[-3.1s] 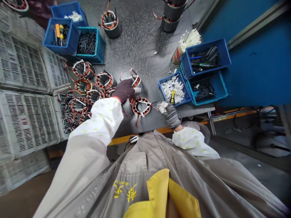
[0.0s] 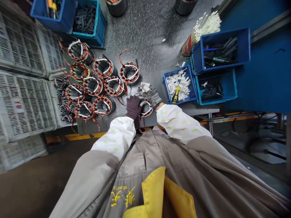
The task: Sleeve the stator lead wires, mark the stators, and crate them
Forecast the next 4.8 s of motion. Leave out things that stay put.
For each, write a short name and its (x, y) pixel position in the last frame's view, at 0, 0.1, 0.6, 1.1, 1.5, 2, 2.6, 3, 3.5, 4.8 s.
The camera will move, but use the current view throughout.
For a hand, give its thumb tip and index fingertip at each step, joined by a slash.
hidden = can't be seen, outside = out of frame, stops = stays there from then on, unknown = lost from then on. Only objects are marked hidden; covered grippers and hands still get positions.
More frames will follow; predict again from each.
copper-wound stator with lead wires: (145, 108) (139, 107) (128, 100) stops
left hand: (142, 102)/(141, 100) (136, 100)/(136, 98) (178, 91)/(176, 89) (187, 87)/(183, 88) (193, 81)/(182, 87) (198, 92)/(187, 94) (191, 83)/(183, 90) (188, 95)/(185, 90) (176, 85)/(176, 80) (163, 97)/(164, 93)

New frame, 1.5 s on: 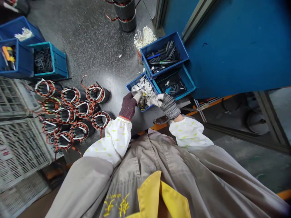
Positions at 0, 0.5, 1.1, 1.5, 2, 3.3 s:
left hand: (145, 91)/(143, 96) (150, 100)/(146, 103) (142, 94)/(143, 100) (150, 102)/(147, 98) (139, 95)/(140, 89) (130, 110)/(131, 105)
right hand: (150, 100)/(152, 103) (152, 110)/(152, 114) (146, 113)/(150, 108) (151, 113)/(147, 104) unknown

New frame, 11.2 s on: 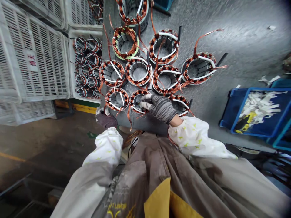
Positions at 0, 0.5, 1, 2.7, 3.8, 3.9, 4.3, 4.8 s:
green marker pen: hidden hidden hidden (152, 107) (98, 87) (94, 76) hidden hidden
right hand: (140, 104)/(141, 102) (118, 103)/(119, 100) (119, 103)/(118, 99) (157, 91)/(155, 100) unknown

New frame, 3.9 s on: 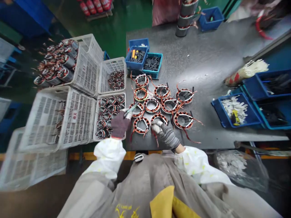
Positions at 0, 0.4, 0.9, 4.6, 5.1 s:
small steel stator with copper windings: hidden hidden hidden (61, 120) (67, 105)
left hand: (132, 112)/(131, 110) (132, 90)/(133, 88) (127, 90)/(126, 88) (58, 122)/(60, 121) (67, 108)/(69, 105)
right hand: (152, 126)/(151, 123) (153, 129)/(157, 122) (153, 128)/(158, 124) (72, 113)/(74, 108) (80, 116)/(82, 112)

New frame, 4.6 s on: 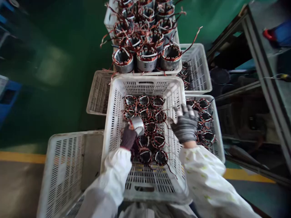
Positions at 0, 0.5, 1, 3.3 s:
small steel stator with copper windings: (136, 126) (129, 100) (131, 96) (131, 96)
left hand: (139, 131)/(135, 127) (135, 105)/(133, 100) (171, 143)/(161, 134) outside/(250, 213)
right hand: (167, 118)/(169, 109) (177, 123)/(174, 117) unknown

